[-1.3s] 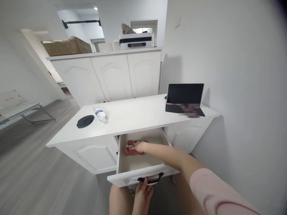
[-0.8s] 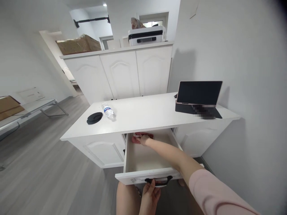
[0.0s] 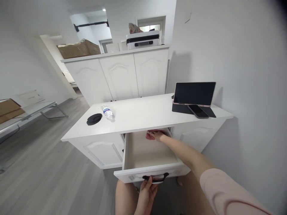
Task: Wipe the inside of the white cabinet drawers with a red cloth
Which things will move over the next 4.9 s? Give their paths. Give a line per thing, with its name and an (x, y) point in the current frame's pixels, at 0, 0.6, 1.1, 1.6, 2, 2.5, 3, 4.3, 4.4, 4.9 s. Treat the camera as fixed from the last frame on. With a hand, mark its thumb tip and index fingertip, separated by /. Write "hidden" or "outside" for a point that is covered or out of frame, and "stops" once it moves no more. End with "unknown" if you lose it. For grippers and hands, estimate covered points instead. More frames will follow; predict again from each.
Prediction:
red patterned cloth: (152, 135) (156, 147) (153, 160) (134, 157) (135, 141) (144, 137) (147, 154) (139, 158) (143, 158) (158, 155)
white drawer with black handle: (149, 159) (150, 159) (149, 161) (148, 161) (148, 159) (150, 159) (150, 162) (152, 154) stops
right hand: (157, 140)/(150, 135) (164, 152)/(154, 147) (152, 163)/(151, 160) (137, 160)/(135, 157) (139, 143)/(133, 142) (150, 141)/(142, 136) (155, 158)/(146, 155) (148, 166)/(137, 162) (153, 166)/(142, 162) (172, 165)/(158, 158)

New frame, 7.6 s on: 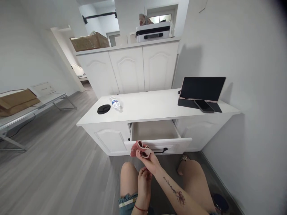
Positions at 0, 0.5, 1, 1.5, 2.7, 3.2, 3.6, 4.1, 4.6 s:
red patterned cloth: (139, 149) (170, 144) (198, 147) (188, 154) hidden (174, 175) (173, 191) (169, 205) (154, 203)
white drawer with black handle: (157, 138) (157, 138) (157, 138) (155, 133) (152, 127) stops
left hand: (149, 169)/(146, 169) (155, 154)/(152, 154) (155, 151)/(152, 154) (154, 139)/(151, 144) (152, 128)/(150, 131) (158, 172)/(163, 175) (164, 188)/(167, 184) (162, 203)/(157, 189) (152, 205)/(150, 189)
right hand: (144, 147)/(145, 146) (176, 149)/(172, 142) (202, 148)/(199, 142) (192, 153)/(187, 148) unknown

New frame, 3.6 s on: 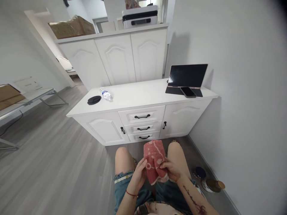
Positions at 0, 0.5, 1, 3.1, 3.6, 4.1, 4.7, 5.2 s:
red patterned cloth: (155, 161) (152, 172) (140, 172) (166, 132) (171, 131) (165, 131) (159, 135) (141, 132)
white drawer with black handle: (143, 128) (143, 128) (143, 128) (144, 128) (145, 133) (145, 137) stops
left hand: (147, 160)/(151, 157) (145, 170)/(143, 162) (138, 173)/(137, 163) (144, 133)/(143, 132) (144, 142)/(144, 140) (146, 151)/(146, 148) (146, 155)/(146, 152) (147, 156)/(146, 153)

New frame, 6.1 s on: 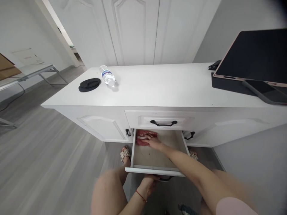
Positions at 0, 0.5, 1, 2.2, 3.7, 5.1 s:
red patterned cloth: (144, 137) (153, 135) (161, 133) (176, 152) (140, 151) (186, 157)
white drawer with black handle: (159, 155) (159, 155) (160, 154) (160, 154) (163, 148) (162, 146)
left hand: (160, 180)/(158, 176) (160, 180)/(157, 174) (159, 179)/(158, 175) (160, 171)/(157, 168) (156, 163)/(157, 159) (160, 160)/(156, 158)

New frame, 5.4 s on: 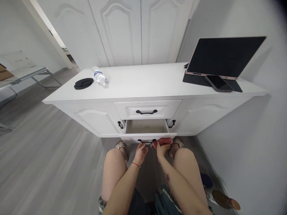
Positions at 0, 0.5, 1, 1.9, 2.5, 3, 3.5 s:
red patterned cloth: (163, 142) (143, 144) (129, 142) (171, 138) (187, 141) (180, 139) (177, 136)
white drawer with black handle: (147, 132) (147, 133) (146, 133) (147, 132) (147, 130) (146, 127) (146, 124)
left hand: (146, 144)/(143, 144) (140, 145)/(139, 144) (125, 149)/(126, 150) (144, 141)/(143, 139) (144, 138)/(143, 136) unknown
right hand: (157, 140)/(163, 139) (143, 144)/(144, 143) (132, 139)/(132, 138) (177, 136)/(176, 135) (189, 138)/(190, 139) (183, 134)/(184, 138) (178, 133)/(180, 135)

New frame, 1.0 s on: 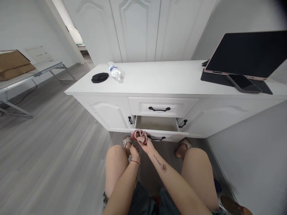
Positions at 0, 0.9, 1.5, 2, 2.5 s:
red patterned cloth: (139, 136) (183, 137) (200, 141) (193, 138) (190, 135)
white drawer with black handle: (157, 130) (157, 129) (157, 126) (157, 124) (156, 121)
left hand: (134, 143)/(135, 144) (153, 137)/(153, 135) (154, 134)/(153, 132) unknown
right hand: (142, 134)/(143, 133) (189, 135)/(188, 134) (203, 138)/(205, 139) (197, 134)/(198, 138) (193, 132)/(194, 134)

